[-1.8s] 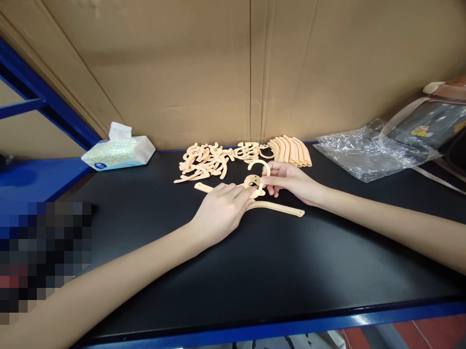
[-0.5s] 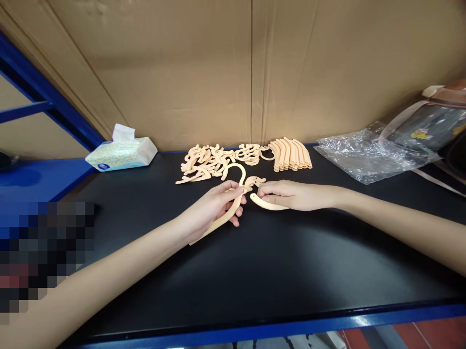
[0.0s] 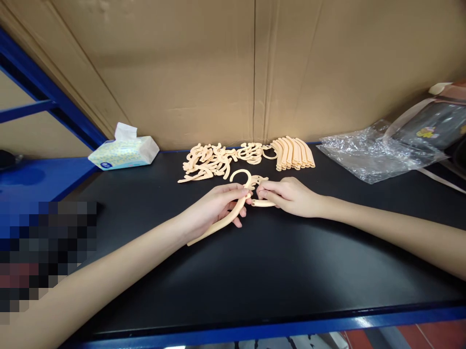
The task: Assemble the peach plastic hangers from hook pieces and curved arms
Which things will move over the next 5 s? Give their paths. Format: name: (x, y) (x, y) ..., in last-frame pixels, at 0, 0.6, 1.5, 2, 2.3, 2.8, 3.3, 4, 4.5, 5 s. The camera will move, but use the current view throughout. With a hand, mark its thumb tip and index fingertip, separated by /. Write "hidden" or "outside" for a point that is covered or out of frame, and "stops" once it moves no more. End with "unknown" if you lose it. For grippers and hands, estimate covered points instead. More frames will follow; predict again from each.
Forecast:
peach hanger hook with curved arm: (239, 205) (239, 204) (240, 207) (241, 207) (241, 207) (242, 209) (243, 206) (243, 206) (244, 203) (280, 256)
peach curved hanger arm: (268, 204) (268, 197) (267, 199) (267, 199) (265, 201) (264, 203) (264, 205) (265, 205) (263, 205) (271, 178)
left hand: (253, 192)/(252, 199) (251, 189)/(256, 193) (255, 193)/(256, 197) (256, 193)/(253, 198) (255, 194)/(250, 198) (256, 196)/(248, 200) (253, 194)/(244, 202) (250, 197)/(246, 207) (249, 199)/(246, 210) (291, 253)/(278, 276)
right hand: (261, 193)/(265, 202) (259, 204)/(262, 202) (259, 204)/(262, 201) (260, 204)/(264, 202) (259, 206)/(266, 203) (259, 208)/(266, 205) (258, 209)/(269, 208) (258, 210)/(270, 208) (258, 211)/(270, 209) (265, 181)/(282, 188)

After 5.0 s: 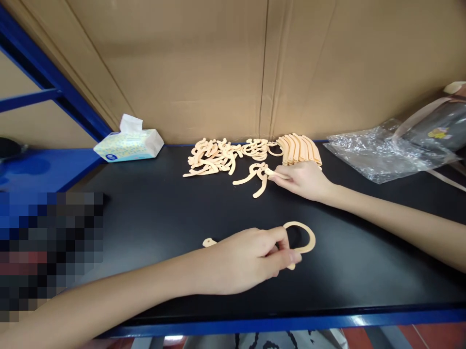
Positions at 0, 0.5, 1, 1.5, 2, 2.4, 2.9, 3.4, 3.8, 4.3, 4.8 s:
peach hanger hook with curved arm: (288, 252) (279, 242) (248, 198) (240, 201) (243, 200) (245, 201) (245, 202) (246, 200) (248, 200) (253, 191) (258, 191)
peach curved hanger arm: (277, 174) (277, 179) (272, 192) (270, 191) (270, 192) (269, 193) (268, 197) (267, 198) (271, 196) (273, 175) (249, 167)
left hand: (300, 249)/(285, 271) (296, 237)/(286, 252) (258, 184)/(256, 190) (250, 181)/(253, 183) (254, 181)/(262, 178) (256, 184)/(263, 184) (260, 187)/(266, 188) (256, 186)/(264, 187) (258, 189)/(263, 199) (267, 194)/(266, 201) (268, 196)/(264, 208)
right hand: (270, 177)/(287, 184) (271, 183)/(265, 175) (262, 197)/(258, 184) (263, 194)/(261, 190) (264, 197)/(261, 191) (263, 199)/(263, 193) (263, 201)/(263, 199) (263, 201)/(263, 199) (262, 199)/(267, 200) (265, 196)/(259, 179) (272, 189)/(257, 192)

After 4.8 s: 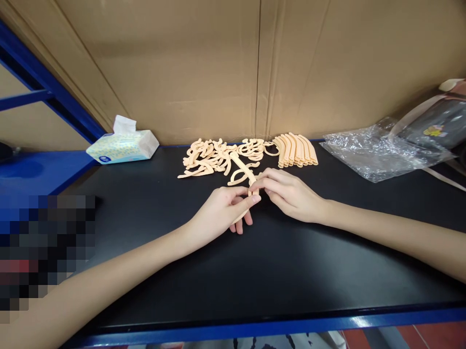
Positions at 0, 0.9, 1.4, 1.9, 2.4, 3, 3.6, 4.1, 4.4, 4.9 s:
peach hanger hook with curved arm: (253, 192) (277, 212) (275, 199) (275, 196) (275, 196) (267, 199) (265, 194) (273, 186) (274, 185) (271, 190)
peach curved hanger arm: (244, 168) (255, 172) (262, 169) (264, 169) (263, 172) (260, 178) (264, 174) (277, 157) stops
small peach hanger clip: (240, 179) (240, 179) (240, 175) (233, 175) (234, 177) (245, 189) (242, 185) (248, 193) stops
small peach hanger clip: (254, 182) (254, 182) (253, 179) (242, 180) (243, 180) hidden hidden hidden hidden hidden
left hand: (263, 197)/(260, 209) (270, 228)/(277, 214) (259, 203)/(259, 182) (241, 195)/(233, 199) (240, 195)/(237, 187) (232, 203)/(242, 201) (240, 199)/(241, 198) (242, 196)/(240, 199) (237, 194)/(243, 196) (252, 198)/(240, 198)
right hand: (267, 190)/(252, 193) (276, 184)/(265, 189) (276, 174)/(274, 180) (281, 171)/(277, 176) (282, 172)/(276, 178) (268, 186)/(265, 186) (261, 199)/(261, 197) (261, 199)/(262, 194) stops

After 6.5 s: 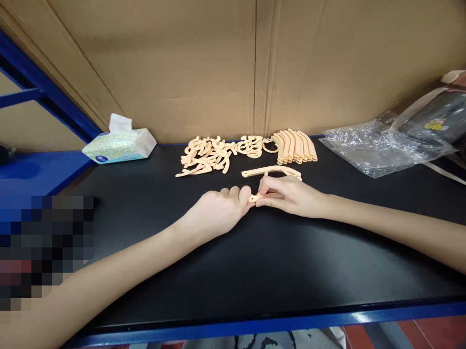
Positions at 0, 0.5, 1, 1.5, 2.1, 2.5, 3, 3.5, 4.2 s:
peach hanger hook with curved arm: (266, 195) (266, 195) (265, 197) (268, 200) (269, 203) (276, 207) (281, 215) (284, 217) (279, 215)
peach curved hanger arm: (272, 169) (271, 172) (270, 172) (269, 171) (259, 174) (260, 177) stops
small peach hanger clip: (249, 200) (249, 201) hidden hidden hidden hidden hidden (255, 193) (255, 221)
left hand: (248, 202)/(236, 206) (250, 203)/(236, 207) (254, 207)/(238, 206) (253, 206)/(239, 210) (256, 209)/(240, 209) (261, 221)/(244, 218) (258, 232)/(258, 231) (259, 226)/(266, 228) (271, 238)/(255, 224)
right hand: (258, 204)/(265, 202) (257, 204)/(265, 203) (257, 204)/(264, 202) (260, 209)/(265, 206) (264, 187)/(266, 191) (271, 178)/(263, 178) (264, 179)/(261, 180) stops

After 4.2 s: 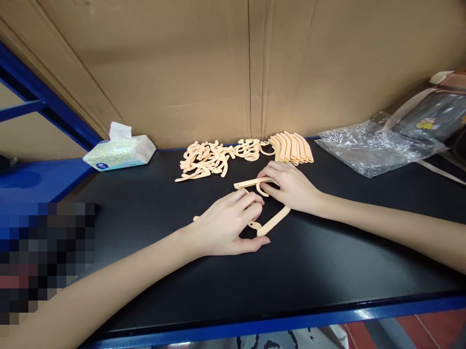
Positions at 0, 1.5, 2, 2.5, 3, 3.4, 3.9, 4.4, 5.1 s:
peach hanger hook with curved arm: (277, 217) (270, 208) (255, 237) (254, 238) (254, 218) (236, 205) (229, 197) (218, 190) (218, 187)
peach curved hanger arm: (256, 181) (257, 181) (272, 240) (273, 244) (263, 237) (247, 221) (244, 218) (250, 216) (254, 208)
small peach hanger clip: (253, 224) hidden (223, 199) (251, 197) (259, 196) (247, 186) (235, 182) (230, 186) (228, 184)
small peach hanger clip: hidden hidden hidden hidden (263, 184) (269, 179) (272, 195) (273, 193) (277, 193)
left hand: (269, 240)/(253, 226) (247, 206)/(254, 208) (261, 229)/(262, 232) (268, 231)/(266, 229) (247, 219)/(264, 227) (223, 202)/(243, 207) (226, 196)/(239, 200) (255, 224)/(262, 208) (251, 214)/(249, 217)
right hand: (262, 183)/(260, 183) (262, 185)/(259, 181) (258, 201)/(241, 194) (257, 193)/(245, 186) (265, 181)/(267, 181) (283, 181)/(263, 180) (282, 192)/(268, 198) (273, 196)/(269, 192) (278, 198)/(274, 199)

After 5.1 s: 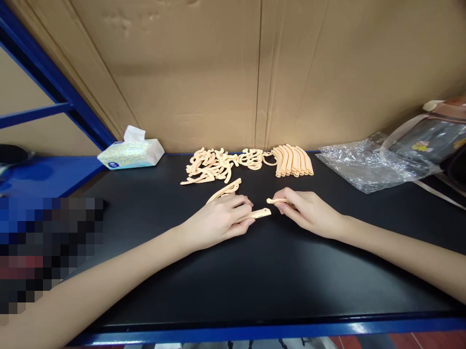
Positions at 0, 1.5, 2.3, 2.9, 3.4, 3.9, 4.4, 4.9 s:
peach curved hanger arm: (255, 214) (259, 216) (260, 215) (259, 214) (260, 217) (260, 218) (261, 219) (263, 222)
small peach hanger clip: (277, 201) (279, 210) (279, 209) (280, 207) (278, 213) (274, 214) (273, 217) (274, 220)
left hand: (252, 219)/(249, 222) (258, 223)/(257, 225) (257, 223)/(258, 225) (257, 222)/(256, 225) (258, 223)/(257, 227) (258, 225)/(256, 228) (257, 226)/(257, 225) (258, 228)/(257, 230)
right hand: (279, 206)/(275, 206) (273, 217)/(277, 219) (272, 216)/(278, 219) (270, 215)/(278, 219) (270, 219)/(278, 223) (270, 220)/(279, 223) (271, 221)/(281, 221) (272, 226)/(284, 223)

